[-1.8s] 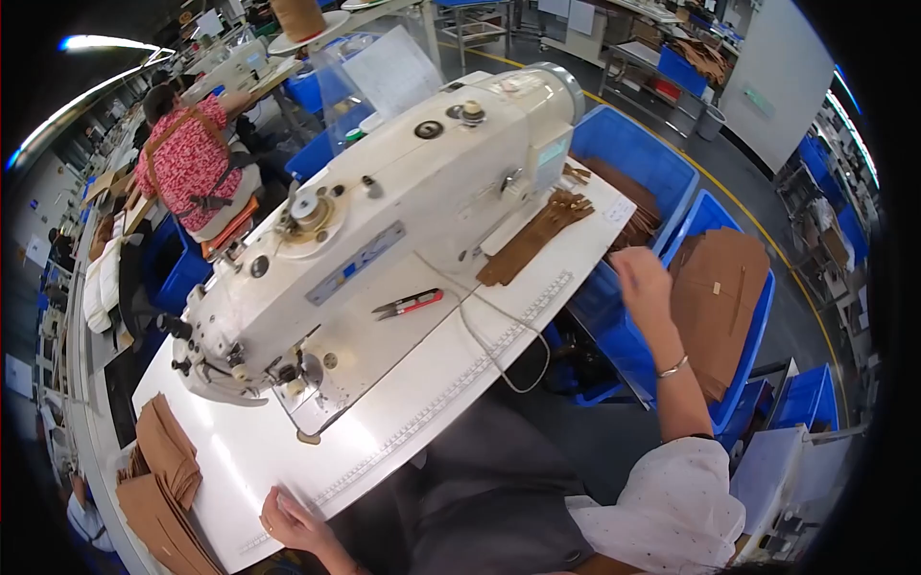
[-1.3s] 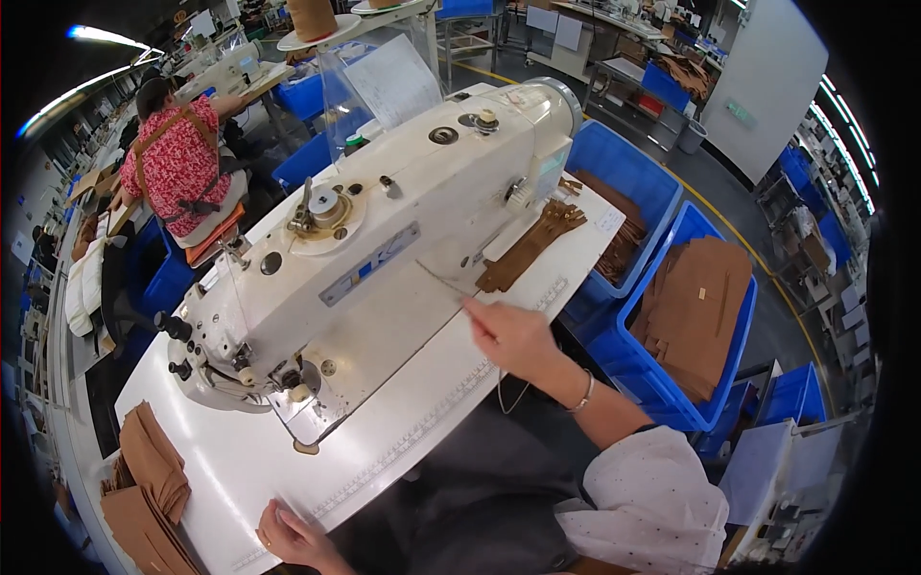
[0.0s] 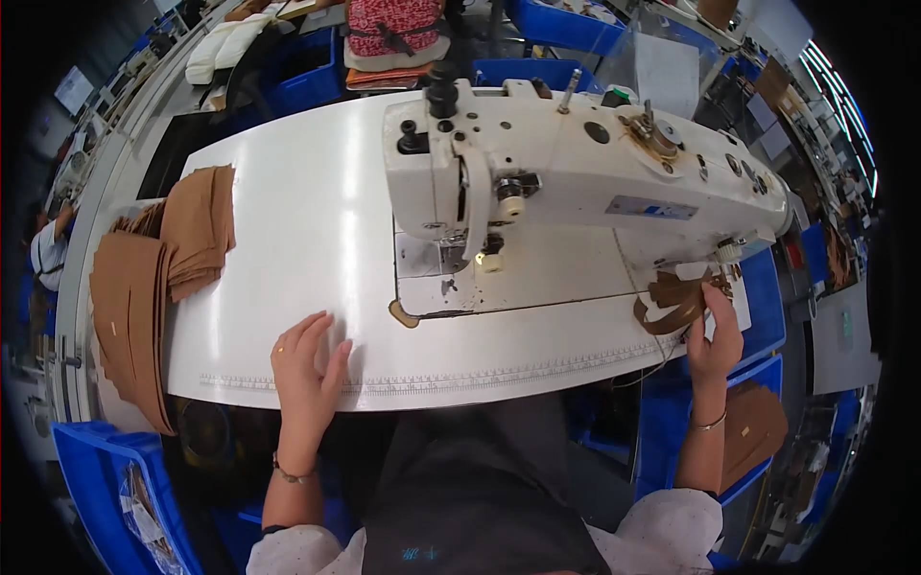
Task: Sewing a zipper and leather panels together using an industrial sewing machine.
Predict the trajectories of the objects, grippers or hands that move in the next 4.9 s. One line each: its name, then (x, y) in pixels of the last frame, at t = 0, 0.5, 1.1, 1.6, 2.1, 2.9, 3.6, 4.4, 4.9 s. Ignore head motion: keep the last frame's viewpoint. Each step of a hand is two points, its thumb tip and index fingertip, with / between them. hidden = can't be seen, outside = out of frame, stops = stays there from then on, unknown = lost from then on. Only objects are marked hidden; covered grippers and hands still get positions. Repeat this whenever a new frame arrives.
brown zipper with gold teeth: (671, 316) (518, 351) (516, 349) (518, 348) (552, 358) (544, 355) (529, 352) (519, 351) (514, 354)
small brown rectangular panel: (199, 220) (199, 220) (199, 220) (199, 220) (199, 220) (203, 210) (229, 189) (466, 344) (464, 349)
left hand: (345, 346)/(328, 321) (432, 285)/(428, 257) (434, 269)/(426, 239) (426, 278)/(441, 247) (378, 228)/(378, 202) (202, 223)/(205, 231) (204, 190)/(222, 185) (431, 352)/(418, 345) (429, 320)/(441, 281)
right hand: (703, 309)/(705, 288) (523, 348)/(512, 334) (513, 341)/(508, 332) (516, 340)/(509, 330) (534, 352)/(534, 324) (524, 341)/(523, 319) (514, 330)/(517, 318) (490, 309)/(463, 290) (487, 315)/(453, 294)

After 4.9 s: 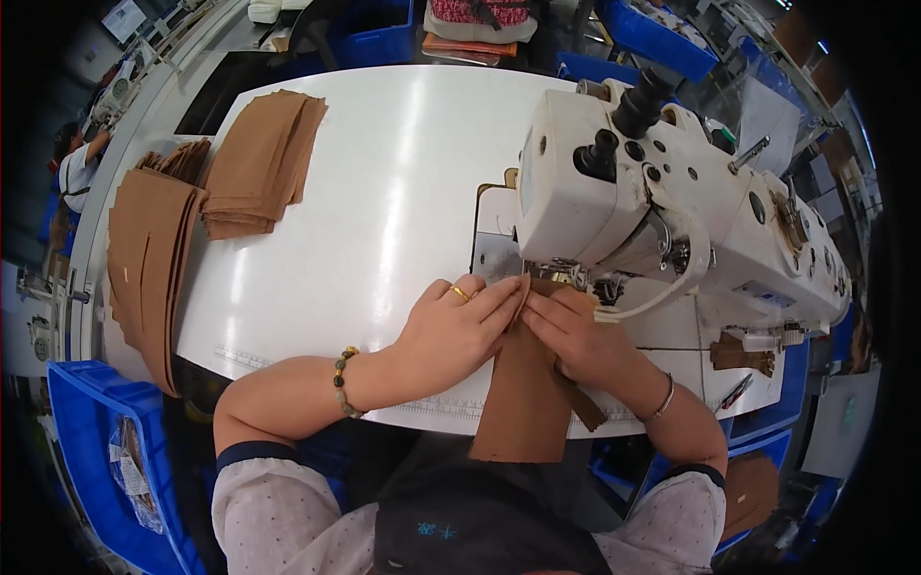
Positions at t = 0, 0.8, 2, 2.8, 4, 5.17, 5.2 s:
brown zipper with gold teeth: (570, 388) (562, 381) hidden (556, 407) (545, 364) (538, 363) (538, 363)
small brown rectangular panel: (525, 377) (529, 381) (543, 351) (542, 348) (534, 360) stops
left hand: (491, 335)/(516, 296) (505, 341)/(518, 290) (463, 449)/(495, 429) (517, 357)/(516, 280) (516, 364)/(514, 298) (518, 371)/(513, 292) (519, 371)/(514, 293)
right hand: (551, 338)/(521, 310) (557, 331)/(532, 301) (524, 451)/(512, 430) (552, 407)/(544, 385) (544, 331)/(531, 302) (540, 348)/(526, 297) (541, 349)/(527, 298)

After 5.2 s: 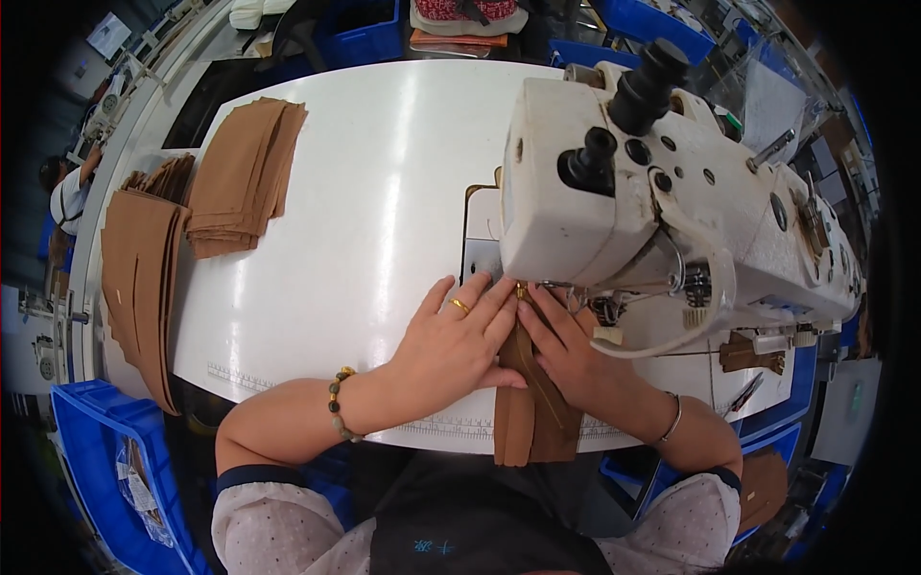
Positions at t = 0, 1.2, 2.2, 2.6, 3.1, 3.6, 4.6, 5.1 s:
brown zipper with gold teeth: (537, 374) (523, 356) (521, 356) (524, 355) (523, 361) (528, 347) (514, 412) (505, 428)
small brown rectangular panel: (532, 377) (543, 374) (557, 358) (557, 359) (553, 368) (552, 366) (544, 406) (569, 427)
large brown panel with slot: (138, 282) (138, 282) (138, 282) (138, 282) (138, 282) (137, 279) (424, 392) (467, 414)
left hand: (517, 383)/(509, 301) (515, 404)/(521, 323) (486, 411)/(508, 394) (495, 452)/(505, 414) (488, 450)/(501, 414) (159, 303)/(142, 294) (470, 469)/(495, 400) (499, 367)/(518, 306)
right hand: (540, 357)/(523, 306) (542, 367)/(537, 354) (520, 452)/(515, 449) (508, 490)/(528, 480) (516, 384)/(525, 304) (523, 375)/(530, 300) (522, 370)/(528, 305) (535, 351)/(525, 304)

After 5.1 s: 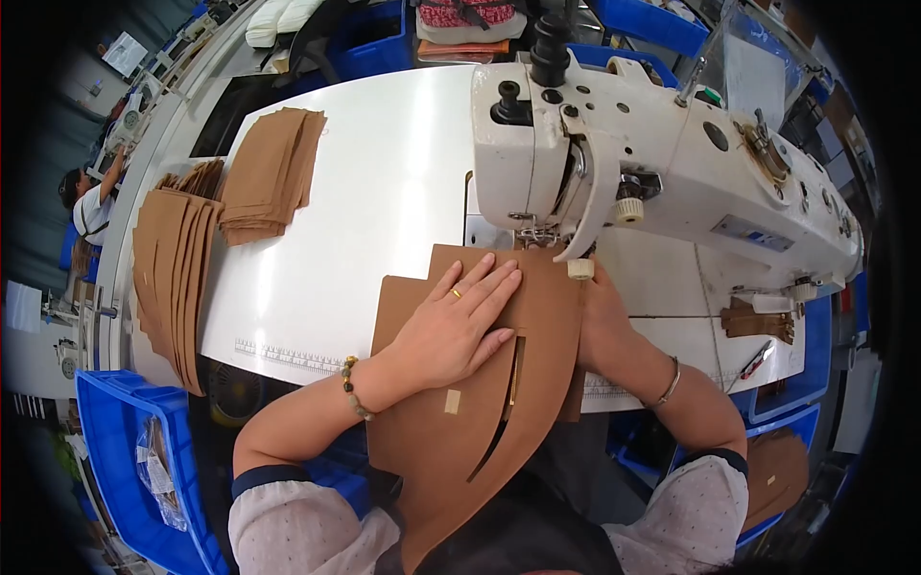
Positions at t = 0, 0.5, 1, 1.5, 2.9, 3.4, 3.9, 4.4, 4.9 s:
brown zipper with gold teeth: (512, 395) (515, 401) (518, 362) (519, 322) (525, 320) (522, 323) stops
small brown rectangular panel: (574, 394) (577, 399) (576, 398) (579, 392) (587, 354) (586, 358) stops
large brown panel with slot: (475, 381) (478, 375) (479, 372) (475, 330) (477, 323) stops
left hand: (503, 332)/(516, 273) (503, 310)/(520, 263) (508, 304)/(520, 258) (498, 243)/(502, 208) (506, 307)/(512, 261) (499, 305)/(514, 265) (490, 305)/(513, 266) stops
right hand: (538, 321)/(525, 276) (535, 330)/(522, 282) (526, 332)/(525, 282) (533, 334)/(525, 289) (529, 336)/(527, 289) (536, 334)/(528, 295) (535, 337)/(525, 292) (548, 341)/(529, 286) (545, 331)/(528, 286)

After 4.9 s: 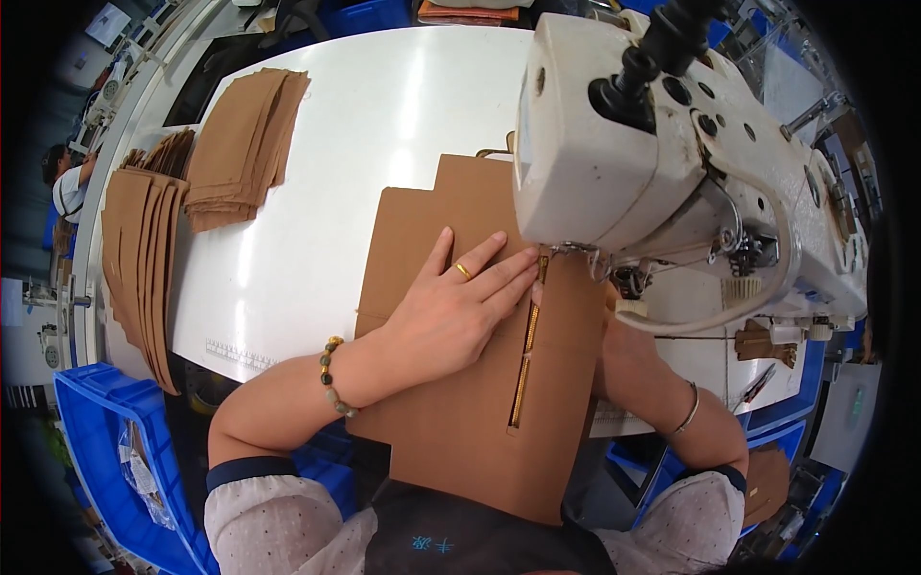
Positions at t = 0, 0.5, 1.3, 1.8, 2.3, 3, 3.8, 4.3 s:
small brown rectangular panel: (597, 382) (596, 387) (588, 408) (594, 396) (603, 364) stops
left hand: (494, 311)/(530, 269) (504, 301)/(528, 272) (522, 322)/(524, 276) stops
right hand: (554, 342)/(541, 292) (557, 342)/(542, 294) (547, 339)/(559, 288) (573, 339)/(591, 300) unknown

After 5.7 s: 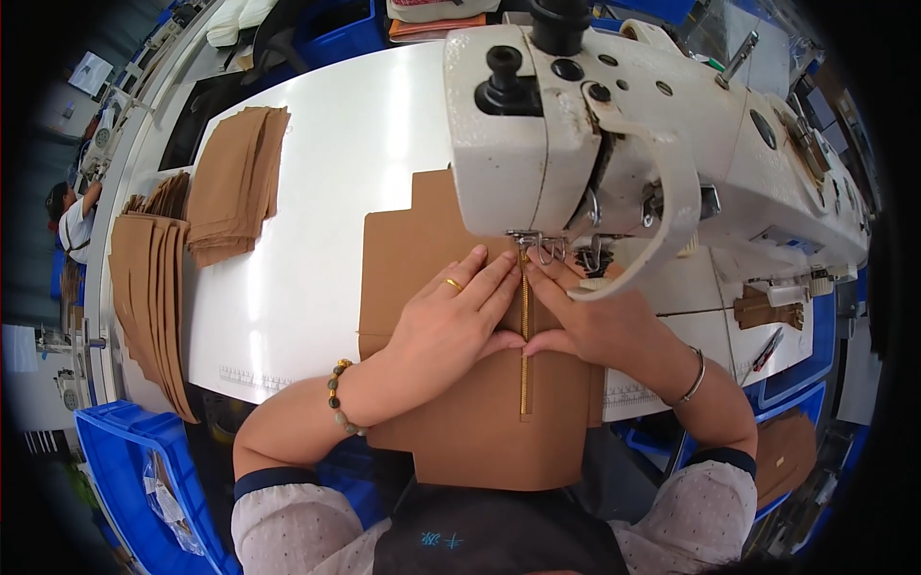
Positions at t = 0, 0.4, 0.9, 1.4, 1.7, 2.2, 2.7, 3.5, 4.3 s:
brown zipper with gold teeth: (525, 329) (526, 330) (527, 315) (524, 307) (523, 300) (522, 304) (525, 307) (526, 298) (526, 299)
small brown rectangular panel: (596, 388) (596, 388) (598, 377) (598, 373) (597, 371) (596, 362) (570, 357) (600, 314) (598, 317)
large brown panel with slot: (475, 331) (475, 331) (475, 319) (475, 314) (477, 309) stops
left hand: (516, 342)/(512, 269) (516, 342)/(511, 272) (515, 326)/(509, 266) (513, 319)/(507, 251) (511, 312)/(505, 247) (507, 443)/(520, 384) (483, 381)/(482, 360) (493, 427)/(517, 383) (487, 427)/(525, 394)
right hand: (531, 355)/(528, 274) (533, 350)/(532, 267) (531, 334)/(530, 255) (531, 332)/(537, 260) (526, 319)/(540, 257) (575, 351)/(590, 331) (530, 410)/(530, 388) (538, 420)/(531, 401) (541, 430)/(534, 404)

